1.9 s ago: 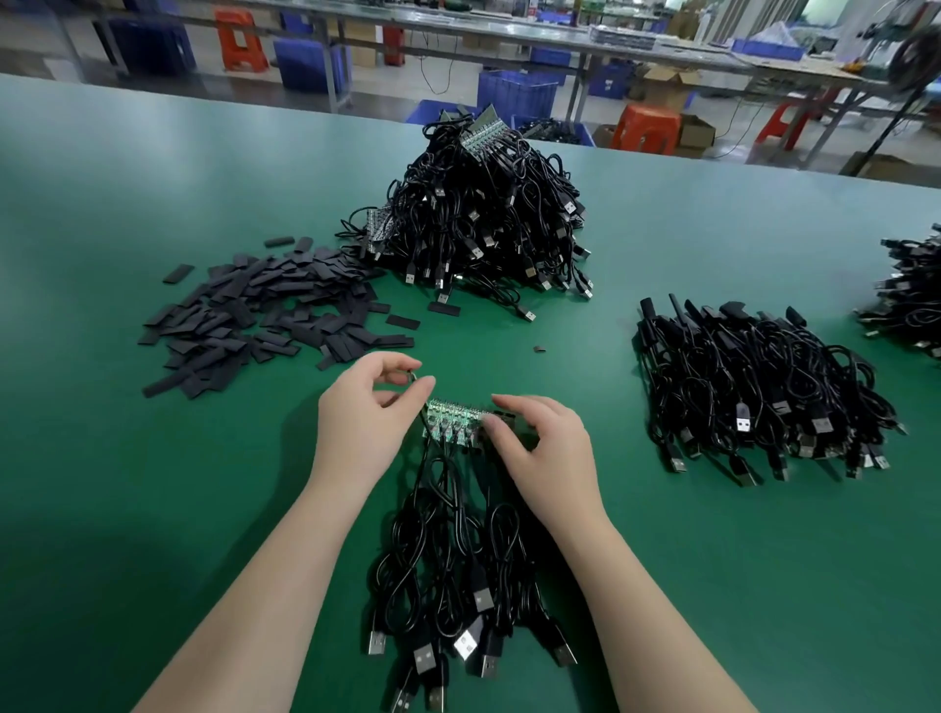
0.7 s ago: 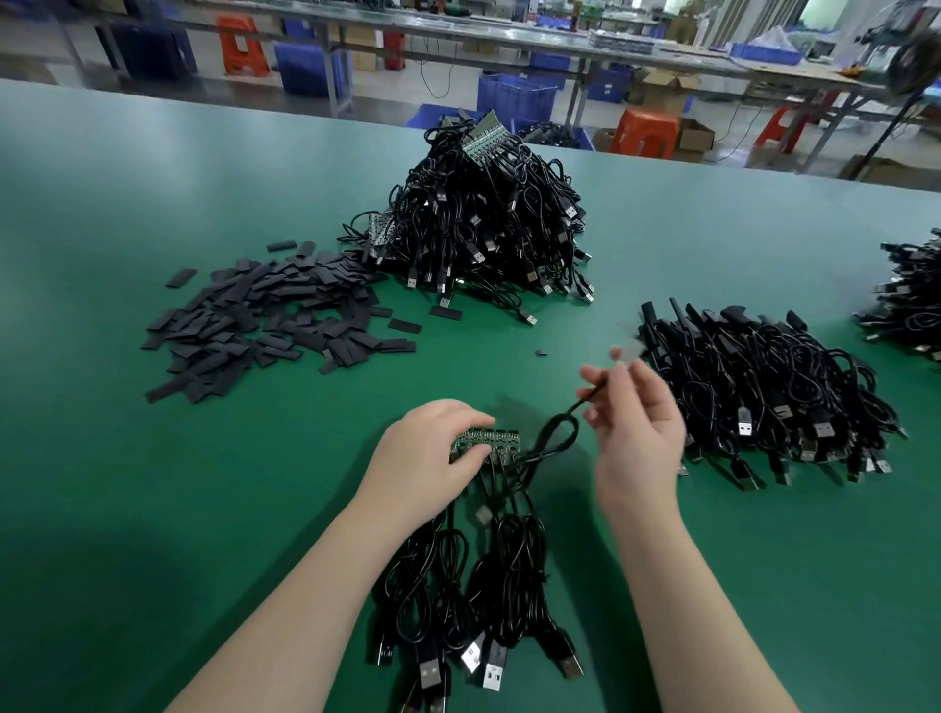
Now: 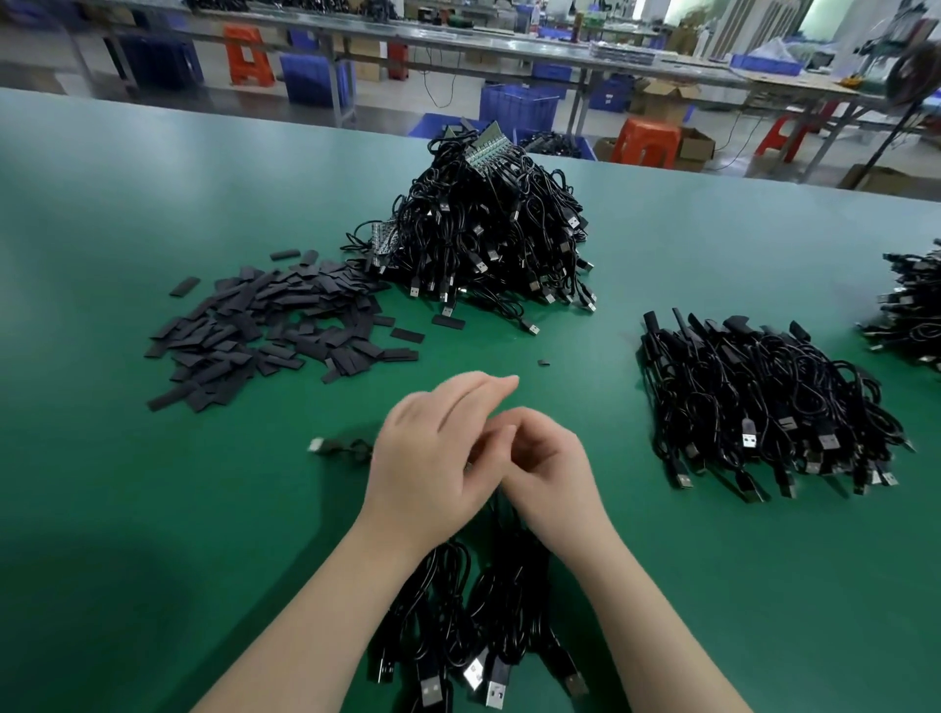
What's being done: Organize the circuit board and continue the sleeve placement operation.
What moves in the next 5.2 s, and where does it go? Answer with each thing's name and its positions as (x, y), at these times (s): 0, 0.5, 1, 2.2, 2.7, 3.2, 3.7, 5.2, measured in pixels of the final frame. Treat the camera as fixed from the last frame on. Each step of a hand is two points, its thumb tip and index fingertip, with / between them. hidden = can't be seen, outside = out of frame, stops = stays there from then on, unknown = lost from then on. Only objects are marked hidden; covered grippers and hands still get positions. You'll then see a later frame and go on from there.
flat black sleeve: (400, 354) (400, 354) (393, 358) (516, 425) (506, 426) (511, 422) (518, 418) (526, 417)
left hand: (501, 418)/(506, 375) (488, 456)/(488, 452) (469, 462)/(460, 463) (493, 444)/(498, 407) (494, 436)/(497, 410) (485, 426)/(496, 412) (493, 428)/(500, 419) (491, 435)/(506, 406)
right hand: (480, 451)/(475, 443) (461, 356)/(440, 337) (433, 361)/(407, 352) (507, 427)/(510, 409) (512, 423)/(510, 404) (497, 432)/(502, 403) (503, 427)/(501, 416) (512, 423)/(512, 427)

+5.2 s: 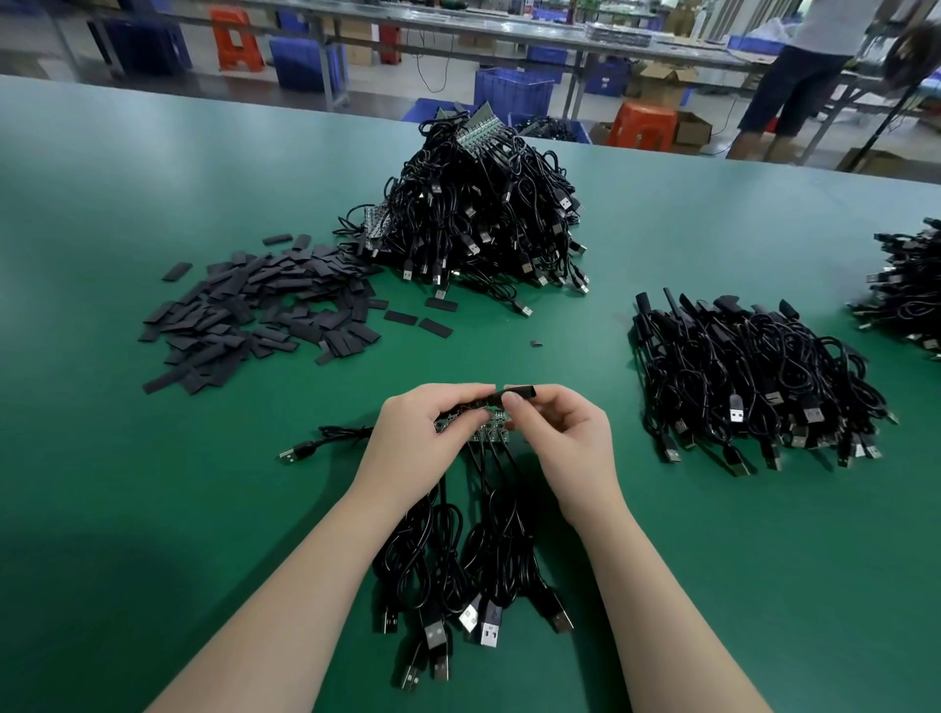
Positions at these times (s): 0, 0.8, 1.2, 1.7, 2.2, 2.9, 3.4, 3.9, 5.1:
flat black sleeve: (516, 393) (510, 392) (505, 398) (521, 387) (519, 388) (518, 384) (533, 373) (519, 380) (507, 389)
left hand: (483, 412)/(497, 383) (488, 419)/(494, 360) (485, 424)/(495, 363) (488, 410)/(494, 393) (485, 410)/(491, 401) (483, 405)/(488, 400) (487, 407)/(489, 393) stops
right hand: (503, 399)/(503, 402) (496, 402)/(496, 398) (489, 406)/(487, 407) (501, 398)/(499, 394) (492, 402)/(489, 404) (490, 396)/(489, 398) (506, 389)/(501, 384) (489, 398)/(485, 405) (526, 376)/(519, 362)

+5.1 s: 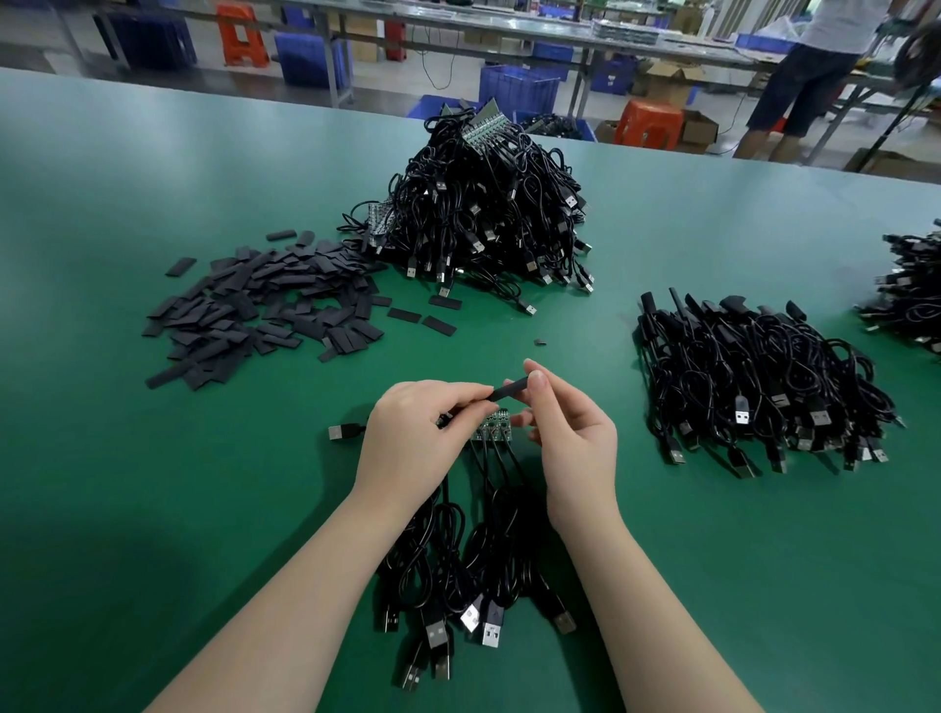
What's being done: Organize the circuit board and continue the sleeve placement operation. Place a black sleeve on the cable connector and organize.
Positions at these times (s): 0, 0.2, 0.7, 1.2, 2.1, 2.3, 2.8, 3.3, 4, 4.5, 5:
coiled black USB cable with small board: (360, 429) (359, 429) (358, 426) (458, 417) (769, 391) (767, 386) (761, 374) stops
coiled black USB cable with small board: hidden hidden hidden hidden (523, 532) (523, 532) (525, 538) (523, 543) (533, 556) (568, 479) (323, 399)
flat black sleeve: (510, 388) (510, 389) (508, 382) (544, 384) hidden hidden hidden hidden hidden hidden hidden
left hand: (489, 405)/(491, 388) (488, 406)/(490, 388) (487, 402)/(490, 384) (491, 415)/(493, 379) (458, 391)/(478, 365) (458, 392)/(468, 362) (474, 417)/(479, 394) (486, 407)/(441, 332) (495, 420)/(463, 365) (499, 426)/(455, 348) (467, 371)/(456, 326)
right hand: (530, 376)/(523, 361) (528, 377)/(519, 364) (518, 387)/(527, 355) (512, 385)/(499, 388) (763, 325)/(776, 327) (735, 339)/(761, 314) (485, 419)/(503, 406) (497, 410)/(503, 391) (501, 407)/(507, 410) (621, 363)/(620, 363) (497, 350)/(506, 346)

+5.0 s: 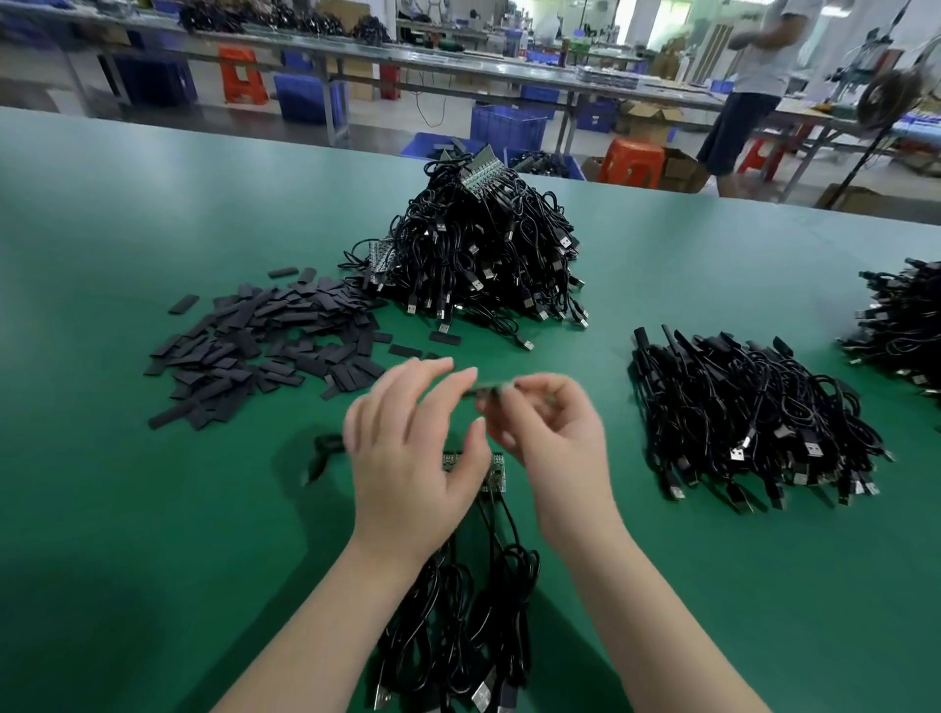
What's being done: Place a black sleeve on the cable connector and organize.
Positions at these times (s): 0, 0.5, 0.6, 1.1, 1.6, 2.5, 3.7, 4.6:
coiled black USB cable with small board: (335, 445) (354, 496) stops
flat black sleeve: (404, 350) (404, 350) (404, 350) (415, 360) (440, 382) (503, 440) (517, 443) (526, 428)
left hand: (473, 413)/(463, 369) (500, 459)/(504, 442) (503, 462)/(506, 448) (498, 465)/(501, 449) (490, 461)/(493, 441) (460, 436)/(491, 425) (497, 448)/(504, 441) (487, 442)/(495, 416)
right hand: (501, 392)/(511, 388) (461, 360)/(465, 349) (423, 365)/(415, 338) (417, 369)/(412, 355) (450, 343)/(447, 322) (512, 436)/(515, 427) (498, 444)/(502, 434) (519, 431)/(525, 429)

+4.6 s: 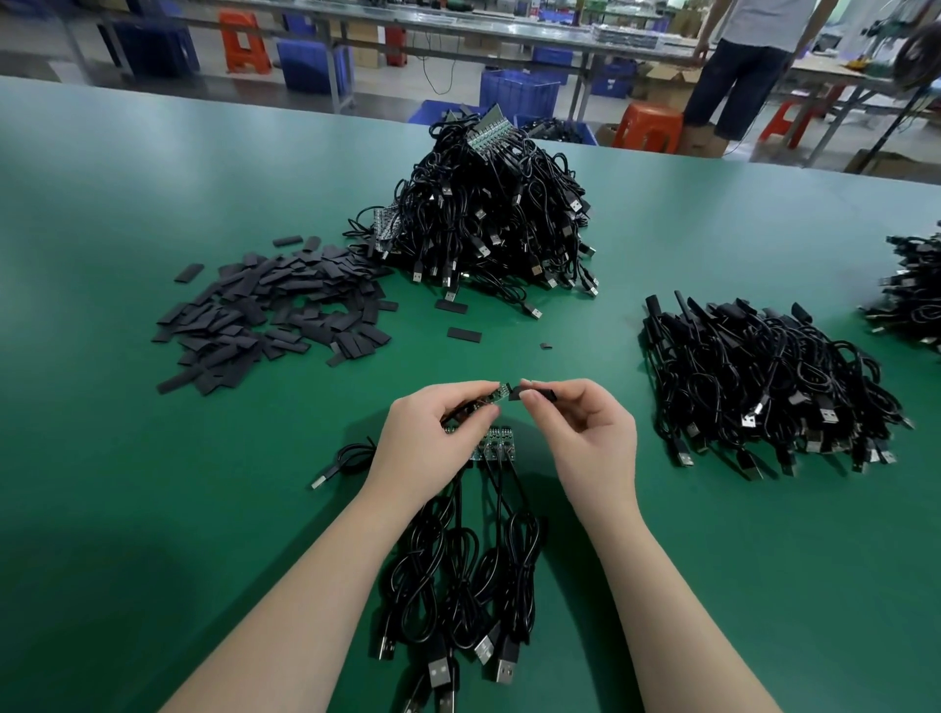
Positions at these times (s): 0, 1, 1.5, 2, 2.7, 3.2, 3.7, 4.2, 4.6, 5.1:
left hand: (493, 407)/(501, 381) (498, 414)/(507, 390) (500, 414)/(512, 392) (505, 417)/(519, 395) (505, 418)/(522, 394) (504, 420)/(517, 390) (504, 418)/(512, 393) (504, 416)/(516, 394) (510, 416)/(510, 388) (501, 416)/(505, 390)
right hand: (525, 396)/(531, 393) (530, 398)/(537, 392) (523, 401)/(537, 383) (523, 400)/(540, 388) (523, 401)/(533, 393) (529, 400)/(529, 387) (531, 405)/(528, 388) (525, 406)/(526, 392) (513, 412)/(520, 393) (520, 406)/(520, 391)

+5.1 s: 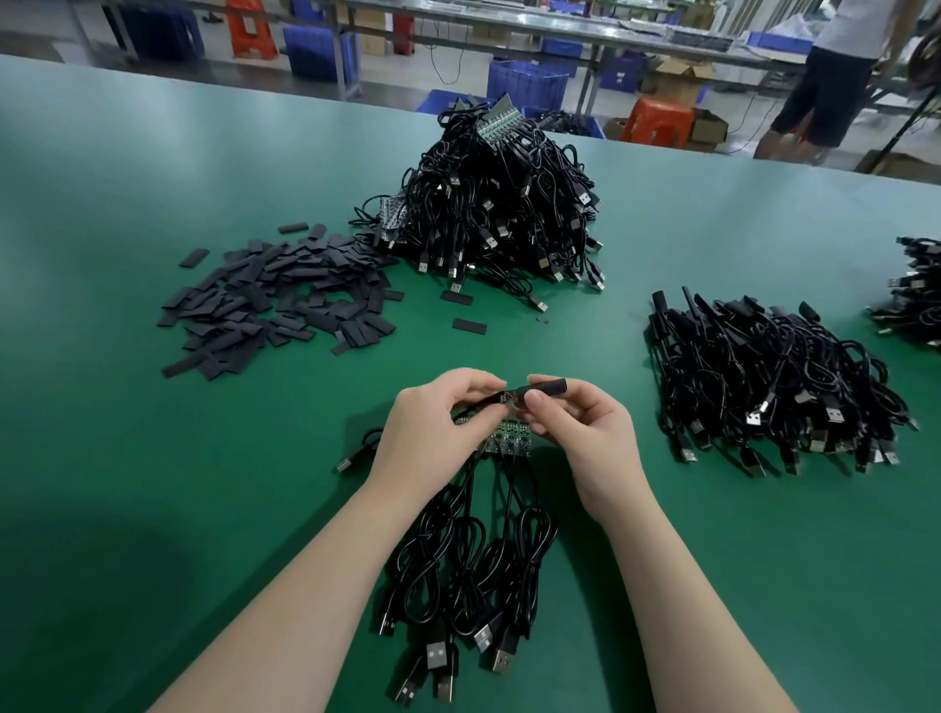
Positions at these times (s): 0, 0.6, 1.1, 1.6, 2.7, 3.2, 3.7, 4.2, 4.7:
left hand: (505, 408)/(511, 382) (504, 406)/(510, 387) (502, 401)/(507, 387) (501, 400)/(505, 387) (506, 402)/(513, 386) (508, 408)/(516, 401) (499, 402)/(505, 389) (491, 392)/(499, 382) (497, 399)/(502, 381)
right hand: (525, 398)/(525, 383) (530, 393)/(530, 374) (531, 391)/(532, 377) (519, 393)/(519, 383) (517, 398)/(531, 376) (510, 399)/(522, 385) (506, 400)/(515, 387) (508, 394)/(508, 380) (511, 393)/(508, 386)

